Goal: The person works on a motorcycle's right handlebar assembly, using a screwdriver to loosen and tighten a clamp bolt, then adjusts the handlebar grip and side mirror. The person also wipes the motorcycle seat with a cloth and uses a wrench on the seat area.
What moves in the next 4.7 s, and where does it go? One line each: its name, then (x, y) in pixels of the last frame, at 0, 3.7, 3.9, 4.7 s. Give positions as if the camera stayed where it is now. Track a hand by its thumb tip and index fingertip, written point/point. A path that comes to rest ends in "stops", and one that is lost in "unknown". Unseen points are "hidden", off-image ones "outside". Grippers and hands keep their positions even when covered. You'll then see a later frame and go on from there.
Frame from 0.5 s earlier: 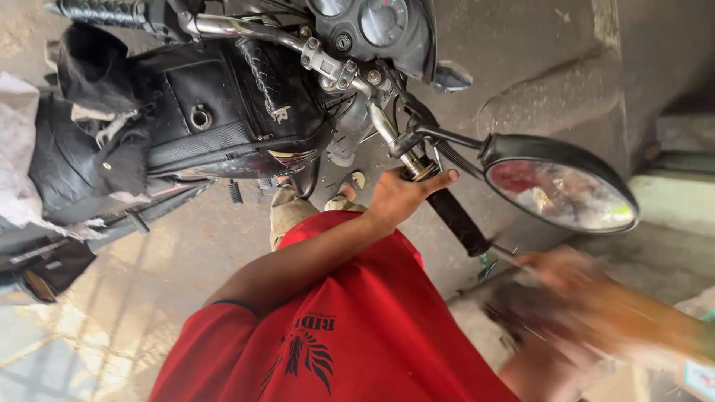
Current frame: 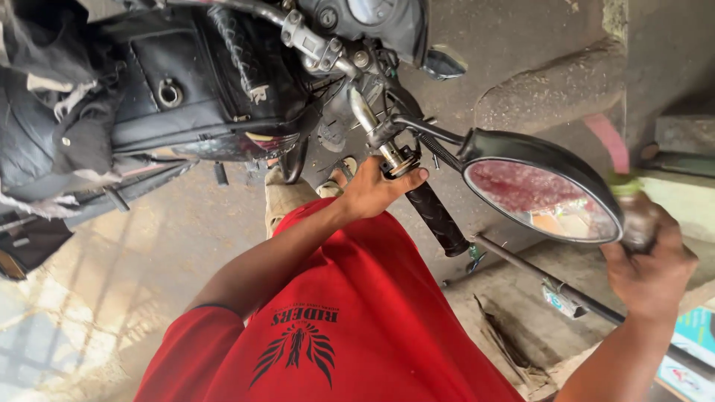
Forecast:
left hand: (424, 175)/(407, 173) (440, 182)/(418, 181) stops

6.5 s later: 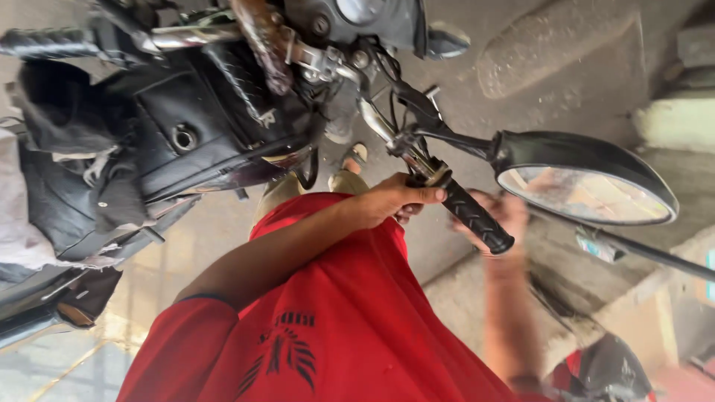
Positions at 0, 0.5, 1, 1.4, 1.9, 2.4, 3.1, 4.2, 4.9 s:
black throttle grip with metal collar: (477, 218) (464, 197) (470, 200) (479, 205) (473, 198) (482, 199) (497, 199) (497, 207) (493, 205)
left hand: (441, 196)/(424, 207) (408, 146)/(417, 191) (419, 156)/(419, 205) (432, 165)/(424, 209) (444, 165)/(435, 191) (459, 161)/(446, 200) (481, 180)/(454, 200) (467, 187)/(445, 194) (461, 194)/(435, 189)
right hand: (483, 214)/(458, 197) (459, 226)/(469, 201) (455, 226)/(454, 203) (460, 225)/(461, 211) (452, 235)/(453, 218) (471, 215)/(488, 197) (476, 228)/(488, 213) (469, 231)/(483, 213) (475, 226)/(486, 196)

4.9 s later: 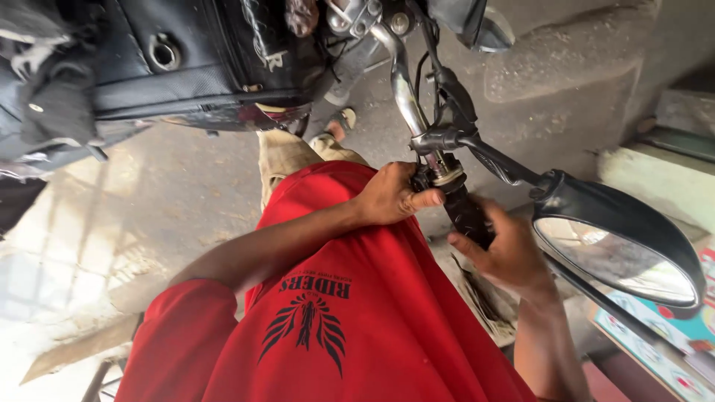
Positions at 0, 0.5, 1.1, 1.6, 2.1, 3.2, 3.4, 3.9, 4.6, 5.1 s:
black throttle grip with metal collar: (468, 218) (466, 213) (472, 237) (472, 237) (472, 237) (472, 237) (472, 237) (472, 237) hidden hidden
dark grey rag: (54, 78) (54, 78) (54, 78) (136, 165) (135, 184) (96, 296) (88, 296) (251, 236) (248, 238) (312, 250)
left hand: (439, 202)/(410, 189) (438, 184)/(443, 169) (284, 136)/(268, 92) (90, 163)/(103, 133) (237, 196)/(209, 172) (172, 211)/(157, 179) (189, 219)/(168, 208) (310, 270)/(265, 191) (239, 220)/(235, 209) (307, 221)/(290, 209)
right hand: (449, 236)/(461, 207) (454, 227)/(476, 194) (343, 256)/(346, 226) (201, 248)/(173, 158) (199, 96)/(210, 118) (102, 221)/(104, 192) (162, 237)/(155, 187) (284, 215)/(279, 189) (280, 326)/(256, 243) (297, 341)/(306, 238)

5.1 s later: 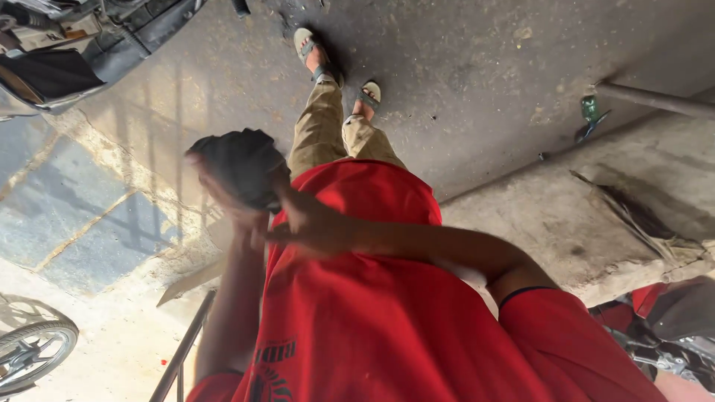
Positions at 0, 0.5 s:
dark grey rag: (240, 168) (301, 183)
left hand: (266, 149)/(255, 141) (340, 211)/(294, 141)
right hand: (258, 263)/(256, 163) (290, 132)/(281, 141)

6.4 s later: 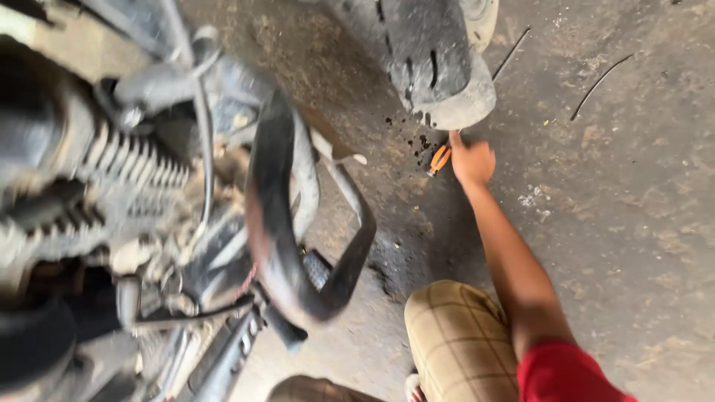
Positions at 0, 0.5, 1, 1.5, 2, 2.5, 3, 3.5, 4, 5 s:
dark grey rag: hidden hidden outside outside outside (1, 302) (14, 302) outside outside outside
long screwdriver with orange and black handle: (441, 157) (512, 251) outside outside (59, 270) (116, 281) (107, 292) (78, 265) (162, 366) (317, 385)
right hand: (447, 136)/(461, 153) (522, 218)/(511, 229) outside outside (72, 274)/(78, 273) (122, 288)/(122, 307) (114, 288)/(104, 310) (84, 284)/(93, 299) (158, 390)/(175, 401) outside

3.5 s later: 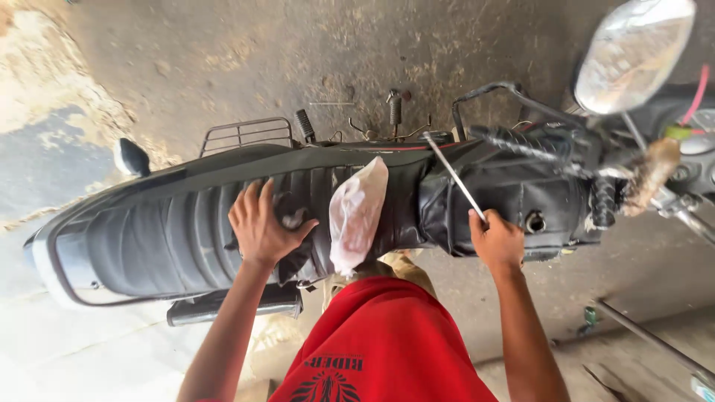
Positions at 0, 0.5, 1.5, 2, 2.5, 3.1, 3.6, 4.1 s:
dark grey rag: (286, 229) (302, 266) stops
long screwdriver with orange and black handle: (467, 195) (462, 285) (555, 291) (543, 294) (555, 297) (551, 245) (502, 267) (478, 239)
white cloth: (356, 214) (356, 214) (356, 214) (356, 214) (356, 214) (356, 214) (356, 214) (347, 182)
left hand: (314, 218)/(270, 180) (505, 241)/(503, 215) (557, 148)/(585, 117) (550, 302)/(556, 276) outside (499, 288)/(490, 261) (419, 240)/(409, 217) (333, 194)/(324, 169)
right hand: (472, 213)/(483, 226) (463, 302)/(468, 310) (550, 310)/(547, 314) (541, 310)/(538, 313) (545, 314)/(540, 318) (544, 273)/(544, 275) (503, 279)/(503, 281) (485, 259)/(497, 271)

